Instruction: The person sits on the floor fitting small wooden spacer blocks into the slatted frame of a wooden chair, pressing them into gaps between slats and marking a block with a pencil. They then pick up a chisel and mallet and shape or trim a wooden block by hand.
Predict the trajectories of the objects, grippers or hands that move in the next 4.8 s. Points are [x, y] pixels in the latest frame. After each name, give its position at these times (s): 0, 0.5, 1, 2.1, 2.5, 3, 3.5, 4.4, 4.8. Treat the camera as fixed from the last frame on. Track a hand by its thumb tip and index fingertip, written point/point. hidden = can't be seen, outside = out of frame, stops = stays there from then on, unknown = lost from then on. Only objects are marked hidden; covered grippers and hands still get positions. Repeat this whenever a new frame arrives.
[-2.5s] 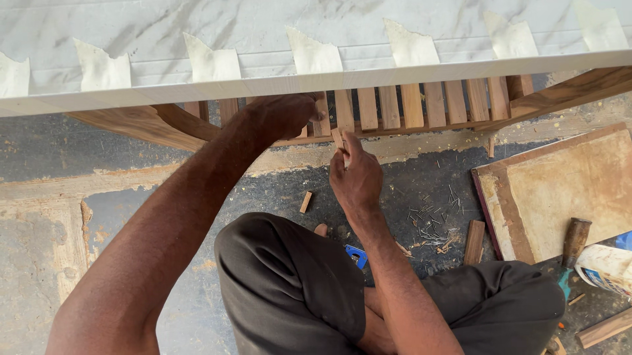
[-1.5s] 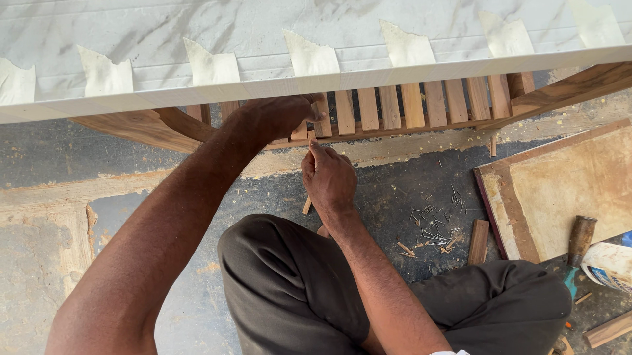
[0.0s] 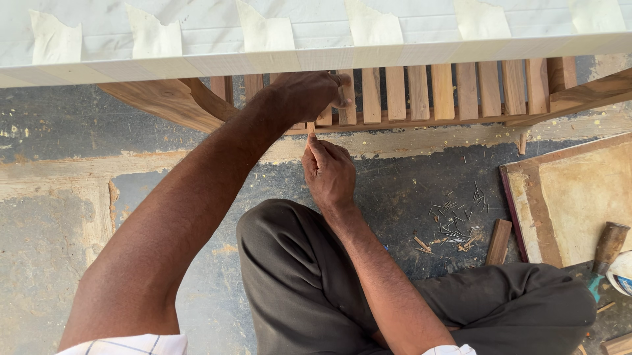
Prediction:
small wooden spacer block: [310, 128] [317, 125] [333, 123] [334, 124] [334, 123] [333, 125] [333, 117] [309, 123] [310, 126]
left hand: [331, 108]/[343, 103] [309, 113]/[347, 107] [323, 109]/[344, 108] [329, 114]/[340, 105] [323, 115]/[342, 102] [313, 119]/[345, 107] [320, 115]/[343, 105] [341, 106]/[342, 99] [341, 105]/[340, 94]
right hand: [305, 149]/[309, 136] [310, 142]/[312, 137] [328, 146]/[332, 135] [329, 144]/[333, 134] [330, 142]/[335, 133] [329, 144]/[332, 137] [324, 142]/[333, 123] [305, 142]/[310, 126] [305, 141]/[312, 114]

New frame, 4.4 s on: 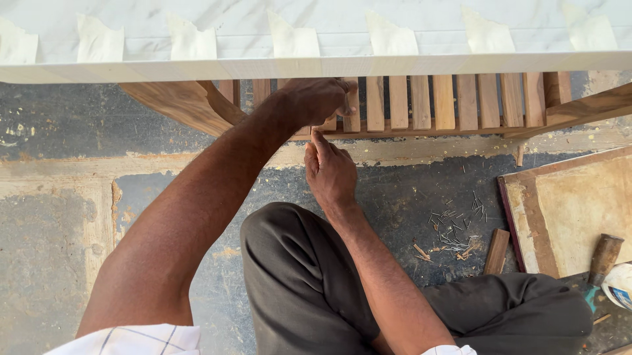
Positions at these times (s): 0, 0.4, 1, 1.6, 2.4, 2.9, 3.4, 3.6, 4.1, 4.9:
small wooden spacer block: [314, 130] [314, 133] hidden hidden [320, 121] [309, 139] [306, 130] [299, 130] stops
left hand: [345, 115]/[346, 109] [345, 114]/[344, 104] [332, 116]/[342, 113] [302, 132]/[302, 111] [302, 114]/[310, 109] [300, 119]/[306, 113] [302, 119]/[304, 112] [297, 118]/[306, 113] [306, 120]/[304, 115] [305, 122]/[301, 114]
right hand: [309, 148]/[314, 133] [309, 147]/[317, 122] [318, 144]/[320, 124] [321, 137]/[319, 131] [318, 135]/[323, 125] [311, 149]/[316, 133] [300, 141]/[305, 127] [298, 142]/[301, 127] [295, 137]/[299, 123] [293, 140]/[298, 127]

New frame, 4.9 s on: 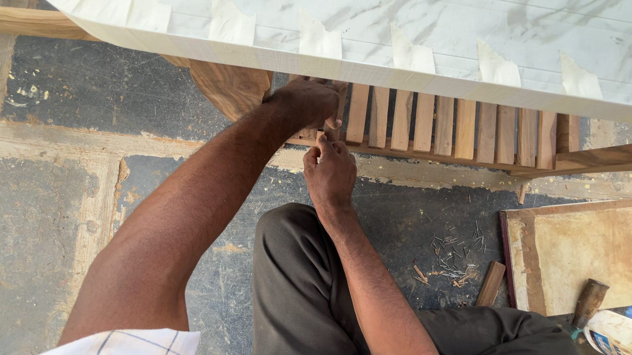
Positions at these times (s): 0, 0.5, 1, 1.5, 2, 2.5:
small wooden spacer block: [321, 138] [364, 189] [559, 350] hidden hidden hidden
chisel with wooden handle and teal blade: [582, 319] [582, 319] [582, 319] [582, 319] [582, 319] [537, 319]
left hand: [330, 134]/[327, 126] [325, 130]/[332, 128] outside outside [520, 290]/[517, 279] [485, 278]/[485, 273]
right hand: [314, 149]/[321, 137] [362, 203]/[371, 191] outside outside [546, 347]/[554, 350] [515, 338]/[535, 338]

